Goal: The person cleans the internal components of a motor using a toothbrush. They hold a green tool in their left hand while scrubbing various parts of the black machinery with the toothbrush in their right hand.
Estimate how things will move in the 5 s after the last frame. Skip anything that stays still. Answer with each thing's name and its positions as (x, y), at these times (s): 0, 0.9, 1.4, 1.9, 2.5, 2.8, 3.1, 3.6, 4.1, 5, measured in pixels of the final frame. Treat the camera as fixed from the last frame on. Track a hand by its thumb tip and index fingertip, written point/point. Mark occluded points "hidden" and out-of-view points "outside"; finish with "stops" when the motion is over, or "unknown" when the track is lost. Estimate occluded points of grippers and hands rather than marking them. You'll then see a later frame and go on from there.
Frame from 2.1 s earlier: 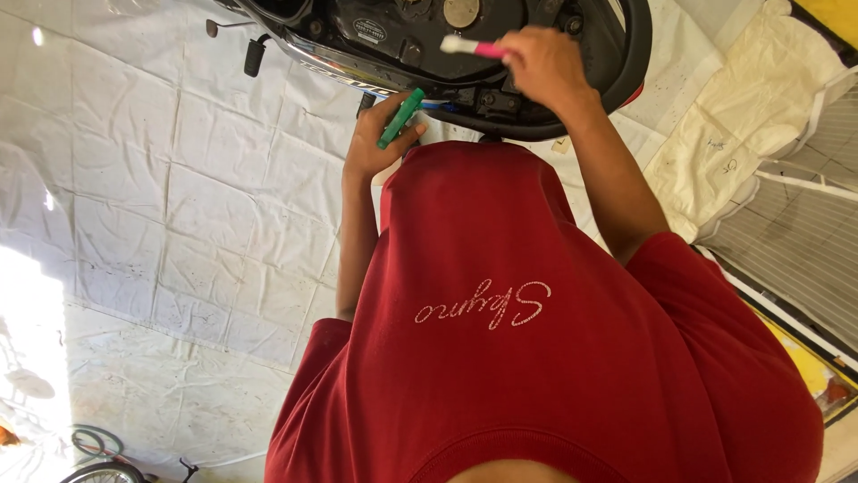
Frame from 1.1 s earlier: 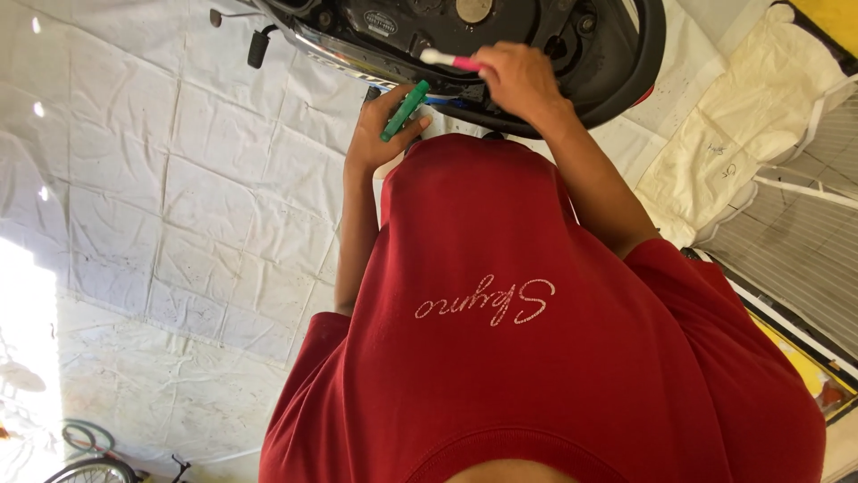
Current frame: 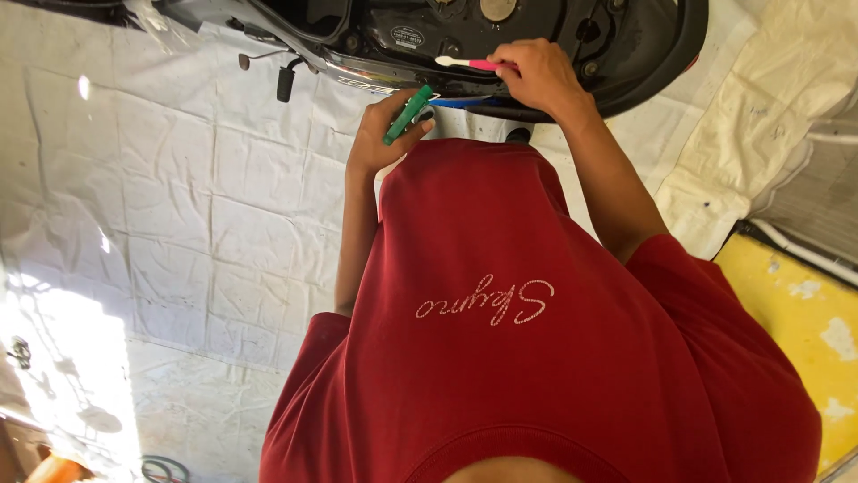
pink and white toothbrush: (481, 64) (495, 49) (487, 26) (488, 12) (474, 11) (461, 28) (461, 24) (461, 6) outside (459, 26)
right hand: (506, 57)/(498, 53) (518, 51)/(509, 38) (506, 35)/(498, 26) (501, 25)/(492, 18) (494, 19)/(485, 8) (480, 22)/(471, 14) (483, 15)/(474, 11) (480, 13)/(473, 5) (474, 3)/(469, 2) (481, 31)/(471, 25)

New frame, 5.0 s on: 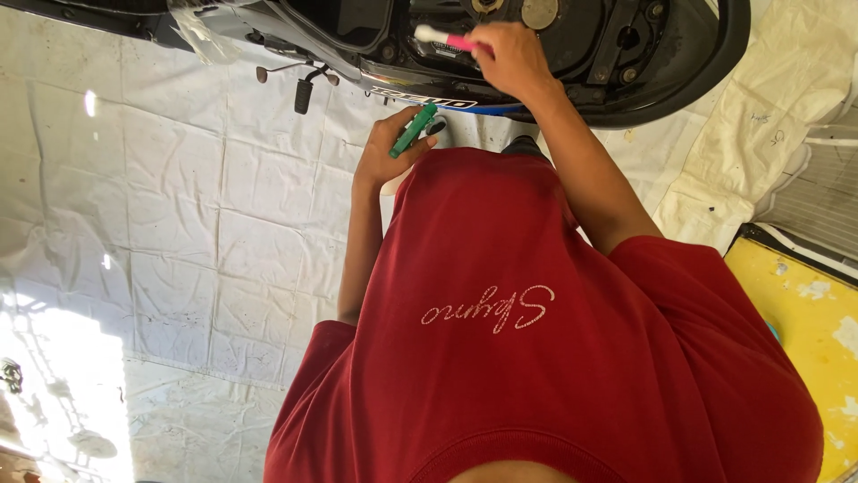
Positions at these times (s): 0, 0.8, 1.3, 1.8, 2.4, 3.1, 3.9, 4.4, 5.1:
pink and white toothbrush: (459, 43) (455, 44) (453, 38) (456, 46) (455, 70) (494, 57) (526, 49) (523, 66) (533, 40)
left hand: (433, 141)/(432, 114) (430, 138)/(429, 108) (428, 133)/(424, 101) stops
right hand: (480, 48)/(471, 42) (469, 53)/(460, 46) (470, 46)/(463, 40) (469, 52)/(461, 52) (473, 67)/(467, 71) (513, 59)/(505, 59) (547, 56)/(539, 52) (547, 57)/(545, 61) (548, 45)/(542, 43)

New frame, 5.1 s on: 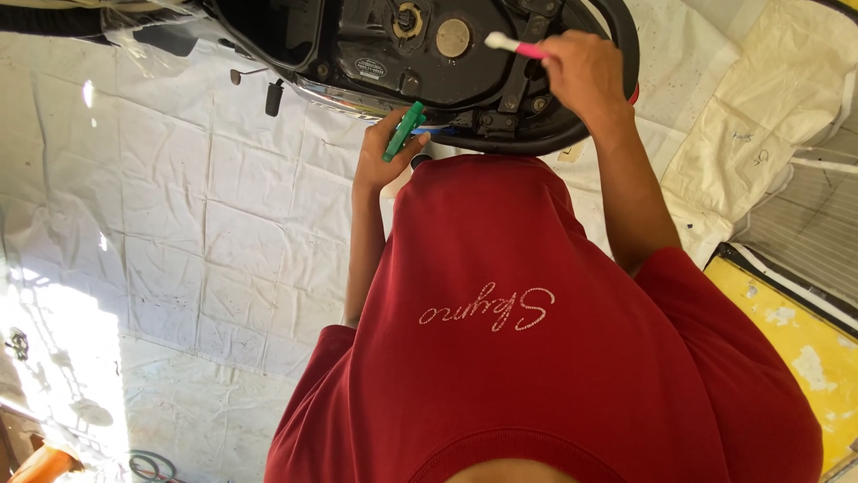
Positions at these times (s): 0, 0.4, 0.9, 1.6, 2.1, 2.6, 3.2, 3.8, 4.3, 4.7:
pink and white toothbrush: (531, 51) (512, 20) (490, 2) (469, 14) (454, 3) outside outside (476, 4) outside outside
spray bottle with green trigger head: (402, 134) (399, 135) (399, 135) (399, 136) (401, 135) (406, 137) (384, 130) (374, 135) stops
left hand: (427, 138)/(419, 112) (424, 138)/(415, 112) (423, 138)/(412, 111) (423, 137)/(412, 110) (423, 137)/(412, 112) (427, 135)/(413, 111) (409, 131)/(398, 104) (399, 137)/(390, 109) (401, 143)/(394, 113) (396, 138)/(383, 113)
right hand: (546, 56)/(540, 53) (533, 25)/(526, 16) (510, 11)/outside (491, 4)/(483, 1) outside outside outside (492, 14)/(484, 8) (479, 12)/(480, 17) (483, 6)/(485, 10)

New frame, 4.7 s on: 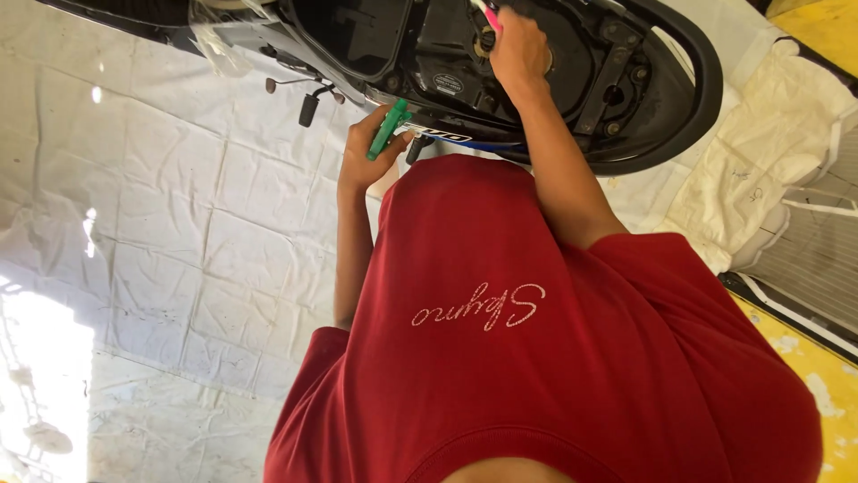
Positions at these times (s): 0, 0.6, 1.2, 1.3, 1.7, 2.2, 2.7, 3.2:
pink and white toothbrush: (493, 20) (483, 15) (474, 29) (474, 30) (480, 39) (478, 41) (473, 38) (454, 36)
spray bottle with green trigger head: (386, 131) (380, 131) (385, 140) (378, 130) (381, 141) (383, 142) stops
right hand: (498, 30)/(499, 33) (495, 40)/(495, 23) (487, 56)/(484, 33) (492, 58)/(488, 33) (491, 60)/(488, 40) (494, 68)/(490, 39) (486, 59)/(483, 39) (467, 48)/(468, 44)

